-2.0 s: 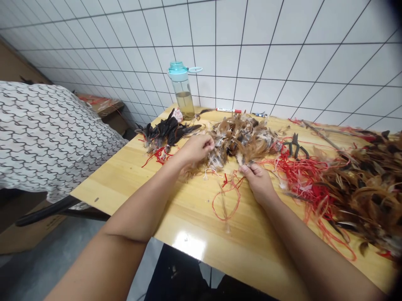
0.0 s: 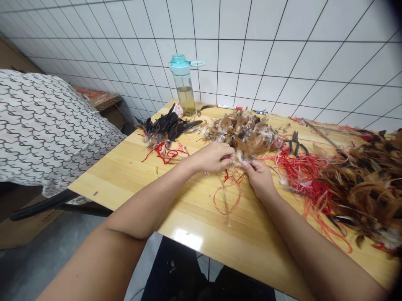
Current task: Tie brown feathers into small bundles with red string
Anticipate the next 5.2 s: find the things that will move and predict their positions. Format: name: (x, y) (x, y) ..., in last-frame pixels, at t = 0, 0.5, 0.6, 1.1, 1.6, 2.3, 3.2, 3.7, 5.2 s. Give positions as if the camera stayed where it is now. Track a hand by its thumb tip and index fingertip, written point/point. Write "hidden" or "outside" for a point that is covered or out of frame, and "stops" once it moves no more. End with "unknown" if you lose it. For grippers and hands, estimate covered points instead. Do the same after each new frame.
left hand: (231, 160)/(232, 163) (231, 154)/(234, 153) (222, 144)/(225, 143) (209, 166)/(211, 166) (229, 156)/(226, 151) (221, 148)/(215, 152) (235, 158)/(231, 159) (233, 151)/(231, 152) (203, 154)/(204, 154)

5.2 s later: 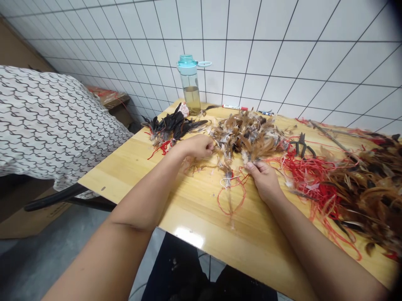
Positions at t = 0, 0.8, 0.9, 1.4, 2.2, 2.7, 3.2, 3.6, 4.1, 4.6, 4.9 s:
left hand: (208, 154)/(208, 154) (216, 150)/(218, 151) (219, 145)/(219, 145) (247, 159)/(241, 157) (222, 145)/(225, 145) (216, 151)/(220, 153) (206, 147)/(210, 147) (198, 153)/(200, 152) (202, 140)/(204, 139) (204, 148)/(209, 150) (224, 141)/(221, 141)

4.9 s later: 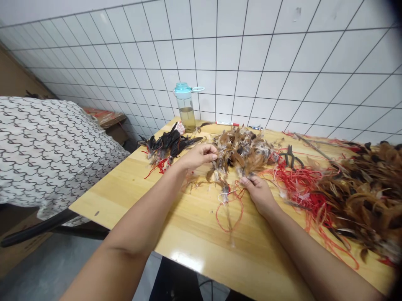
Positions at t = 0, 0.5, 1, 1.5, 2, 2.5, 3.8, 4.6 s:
left hand: (219, 158)/(216, 157) (247, 174)/(240, 175) (248, 174)/(240, 173) (249, 177)/(238, 176) (247, 181)/(240, 185) (247, 180)/(244, 180) (230, 170)/(233, 174) (232, 160)/(231, 159)
right hand: (240, 177)/(241, 184) (241, 176)/(238, 178) (238, 178)/(238, 181) (238, 181)/(240, 188) (235, 183)/(234, 190) (234, 182)/(236, 188) unknown

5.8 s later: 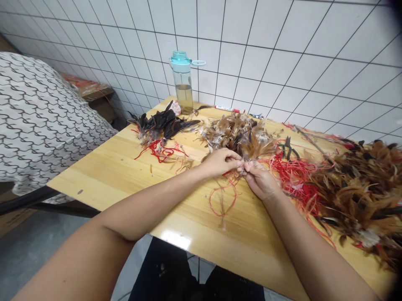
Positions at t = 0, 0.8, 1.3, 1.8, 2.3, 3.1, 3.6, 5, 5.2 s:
left hand: (241, 163)/(241, 161) (243, 160)/(236, 161) (243, 165)/(237, 163) (240, 166)/(244, 165) (242, 165)/(243, 166) (241, 161)/(236, 157) (239, 156)/(237, 152) (238, 168)/(234, 172) (238, 161)/(242, 162)
right hand: (245, 163)/(248, 170) (245, 160)/(244, 167) (237, 163)/(243, 175) (244, 159)/(243, 167) (242, 160)/(243, 167) (236, 165)/(234, 169) (241, 161)/(240, 168) (232, 169)/(232, 175) (234, 166)/(233, 173)

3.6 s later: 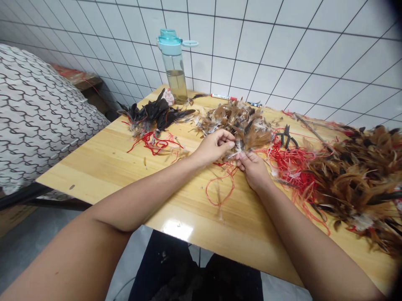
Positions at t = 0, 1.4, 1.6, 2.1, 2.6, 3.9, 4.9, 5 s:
small bunch of brown feathers: (249, 139) (244, 142) (246, 141) (244, 142) (246, 142) (241, 142) (244, 139) (243, 139)
left hand: (235, 146)/(234, 142) (234, 158)/(231, 163) (235, 150)/(238, 152) (237, 152)/(232, 158) (242, 156)/(234, 158) (240, 152)/(236, 150) (202, 149)/(206, 150) (203, 146)/(205, 149)
right hand: (238, 151)/(237, 158) (229, 159)/(229, 166) (231, 156)/(230, 163) (232, 155)/(230, 164) (231, 158)/(230, 167) (230, 157)/(230, 167) (236, 154)/(235, 164) (236, 154)/(235, 164)

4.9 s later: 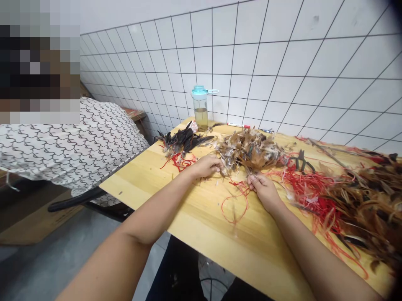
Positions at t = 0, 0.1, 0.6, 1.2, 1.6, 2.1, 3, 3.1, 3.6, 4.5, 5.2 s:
small bunch of brown feathers: (256, 161) (255, 162) (255, 163) (255, 163) (254, 164) (249, 166) (250, 167) (251, 166) (254, 164) (249, 166) (246, 168)
left hand: (219, 169)/(222, 171) (220, 167)/(221, 169) (220, 160)/(222, 158) (217, 170)/(214, 171) (235, 168)/(233, 168) (241, 176)/(238, 175) (242, 175)/(240, 175) (242, 175)/(241, 176) (221, 163)/(223, 163) (243, 176)/(240, 176) (244, 180)/(242, 182)
right hand: (249, 175)/(249, 184) (249, 175)/(249, 184) (249, 175)/(250, 185) (249, 176)/(249, 185) (246, 177)/(244, 185) (242, 181)/(237, 186) (240, 180)/(237, 186) (240, 181)/(237, 187) (247, 175)/(246, 183) (242, 178)/(240, 185) (242, 183)/(240, 191)

